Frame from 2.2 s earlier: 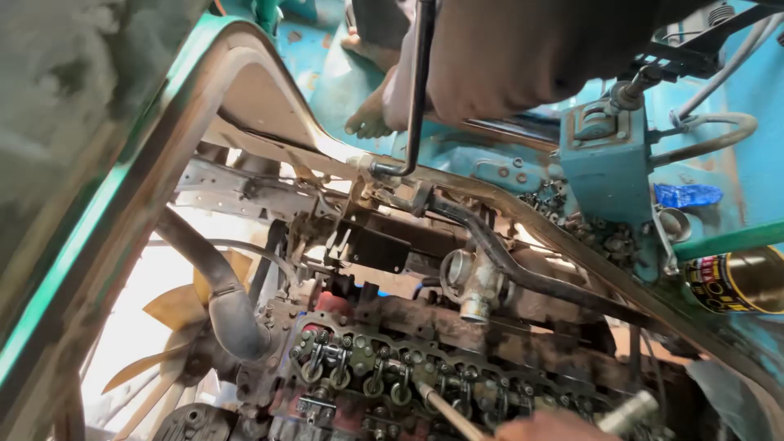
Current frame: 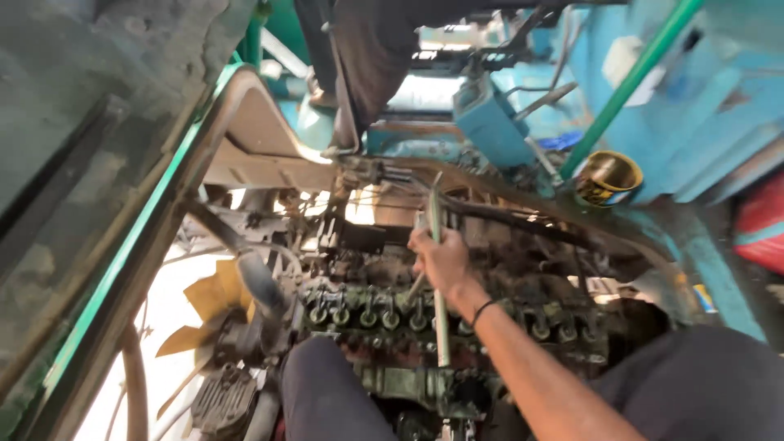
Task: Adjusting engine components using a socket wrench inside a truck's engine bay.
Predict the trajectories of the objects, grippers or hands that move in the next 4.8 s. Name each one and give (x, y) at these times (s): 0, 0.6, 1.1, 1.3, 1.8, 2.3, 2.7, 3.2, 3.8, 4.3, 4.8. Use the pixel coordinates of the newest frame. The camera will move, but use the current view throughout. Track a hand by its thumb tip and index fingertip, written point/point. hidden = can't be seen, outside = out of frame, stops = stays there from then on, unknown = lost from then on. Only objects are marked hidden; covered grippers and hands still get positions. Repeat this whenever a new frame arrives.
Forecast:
metal T-handle socket wrench: (436, 263) (424, 271) (429, 265) (430, 263) (419, 273) (411, 260) (427, 271) (413, 266) (396, 248) (411, 258) (404, 249)
right hand: (410, 239)/(411, 256) (402, 236)/(405, 256) (405, 232)/(406, 251) (409, 238)/(409, 259) (403, 247)/(406, 278) (425, 274)/(402, 256) (479, 349)/(494, 310) (359, 340)/(359, 306) (373, 270)/(378, 264) (362, 233)/(398, 264) (396, 260)/(457, 277)

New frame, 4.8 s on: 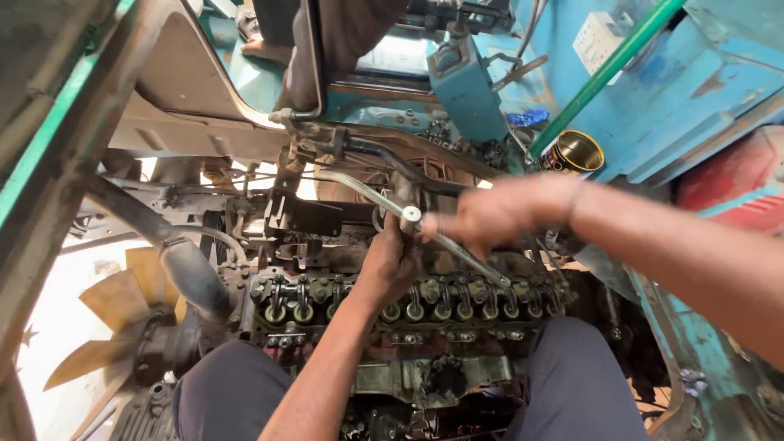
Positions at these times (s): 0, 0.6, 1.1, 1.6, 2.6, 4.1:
metal T-handle socket wrench: (412, 216) (419, 223) (429, 229) (422, 233) (420, 253) (419, 246)
left hand: (413, 237)/(410, 204) (421, 246)/(421, 213) (424, 232)/(435, 223) (435, 258)/(434, 256) (440, 254)/(436, 261) (446, 248)/(441, 260)
right hand: (418, 228)/(481, 247) (454, 249)/(446, 226) (421, 279)/(418, 299) (361, 176)/(376, 202) (427, 209)/(405, 198) (448, 213)/(444, 200)

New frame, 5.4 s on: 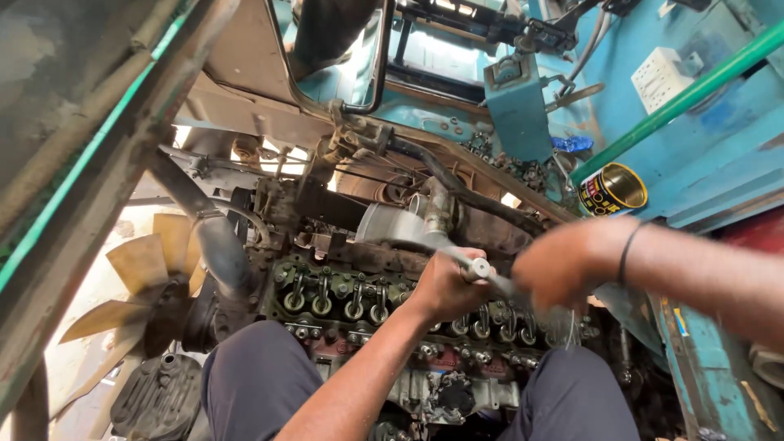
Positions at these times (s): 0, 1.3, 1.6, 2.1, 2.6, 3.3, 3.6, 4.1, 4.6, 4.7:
metal T-handle socket wrench: (479, 268) (476, 284) (487, 275) (445, 241) (466, 258) (456, 268) (469, 254) (478, 257) (433, 252) (448, 275)
left hand: (489, 284)/(485, 282) (497, 286)/(486, 287) (502, 295)/(478, 275) (396, 167)/(390, 182) (507, 245)/(455, 215) (466, 244)/(443, 207) (470, 252)/(462, 212) (514, 286)/(501, 235) (508, 237)/(436, 188) (485, 243)/(445, 217)
right hand: (545, 289)/(530, 283) (465, 242)/(447, 211) (498, 245)/(503, 247) (517, 274)/(509, 311) (489, 292)/(484, 329) (487, 225)/(468, 194) (492, 246)/(496, 224) (508, 295)/(521, 308) (416, 316)/(404, 334) (510, 265)/(476, 275)

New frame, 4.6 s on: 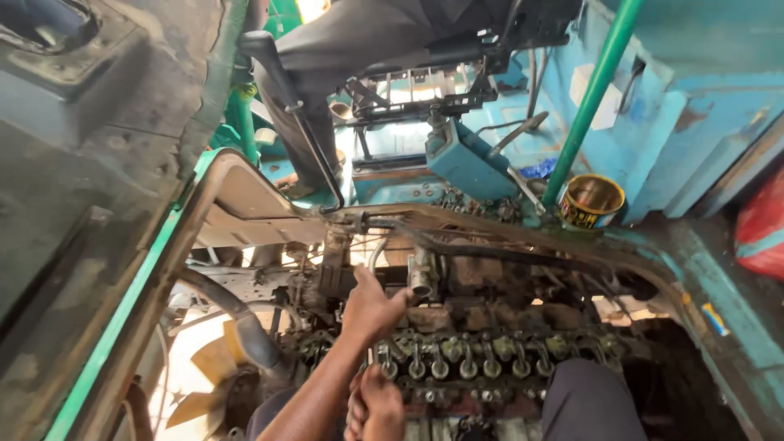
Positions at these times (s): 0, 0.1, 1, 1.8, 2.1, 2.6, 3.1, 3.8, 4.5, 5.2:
metal T-handle socket wrench: (371, 312) (382, 329) (395, 299) (411, 279) (559, 272) (615, 298) (593, 289) (635, 297) (644, 292) (610, 298)
left hand: (418, 287)/(360, 263) (407, 295)/(372, 283) (394, 301)/(392, 286) (413, 309)/(404, 295) (562, 297)/(562, 283) (635, 305)/(640, 294) (625, 297)/(623, 287) (688, 259)/(613, 272) (651, 250)/(612, 256) (634, 276)/(581, 266)
right hand: (376, 367)/(370, 385) (421, 311)/(399, 324) (412, 290)/(413, 283) (470, 358)/(479, 319) (533, 322)/(528, 320) (588, 334)/(587, 332) (582, 323)/(584, 325) (598, 315)/(597, 308) (618, 312)/(611, 309) (585, 312)/(581, 308)

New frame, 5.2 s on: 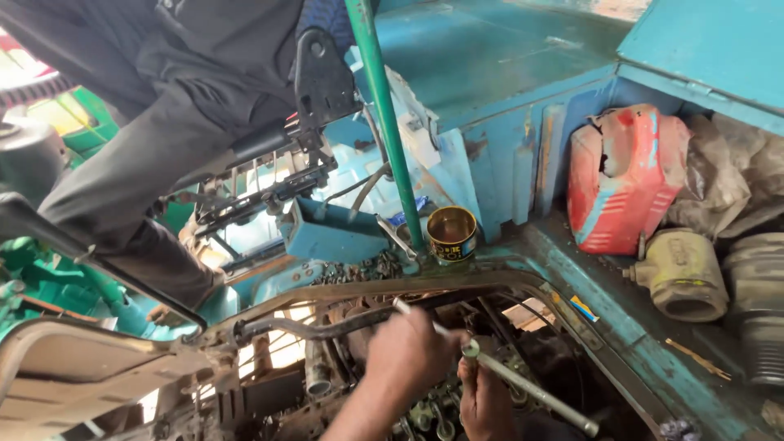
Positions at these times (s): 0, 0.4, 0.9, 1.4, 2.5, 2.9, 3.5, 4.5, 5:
metal T-handle socket wrench: (470, 349) (470, 343) (493, 363) (461, 341) (496, 343) (489, 345) (468, 342) (488, 409) (473, 369)
left hand: (461, 332)/(418, 338) (442, 304)/(453, 333) (526, 335)/(509, 333) (481, 274)/(444, 305) (529, 356)/(466, 375) (576, 364)/(523, 363) (568, 425)/(503, 426) (527, 338)/(519, 351) (491, 327)/(475, 341)
right hand: (467, 364)/(466, 359) (468, 360)/(467, 349) (488, 354)/(485, 349) (462, 363)/(462, 351) (474, 370)/(475, 378) (463, 367)/(466, 360) (459, 368)/(460, 361) (444, 383)/(448, 389) (453, 391)/(460, 390)

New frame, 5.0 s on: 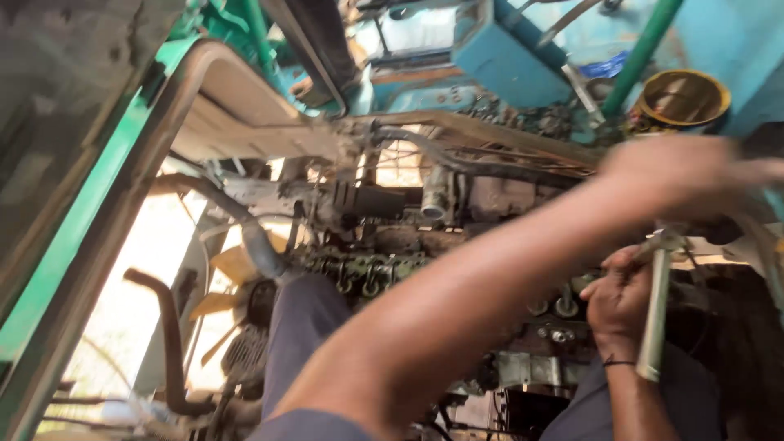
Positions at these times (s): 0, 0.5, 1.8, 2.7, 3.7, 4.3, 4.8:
metal T-handle socket wrench: (665, 239) (661, 230) (682, 230) (687, 233) (690, 223) (645, 232) (692, 232)
left hand: (767, 200)/(699, 211) (752, 228)/(668, 219) (721, 205)/(669, 211) (714, 240)/(692, 211) (732, 258)/(688, 226) (706, 187)/(641, 154) (768, 229)/(747, 204)
right hand: (613, 250)/(613, 254) (622, 249)/(612, 255) outside/(740, 249) (776, 190)/(782, 182) (771, 226)/(757, 220) (682, 272)/(670, 282) (782, 205)/(752, 242)

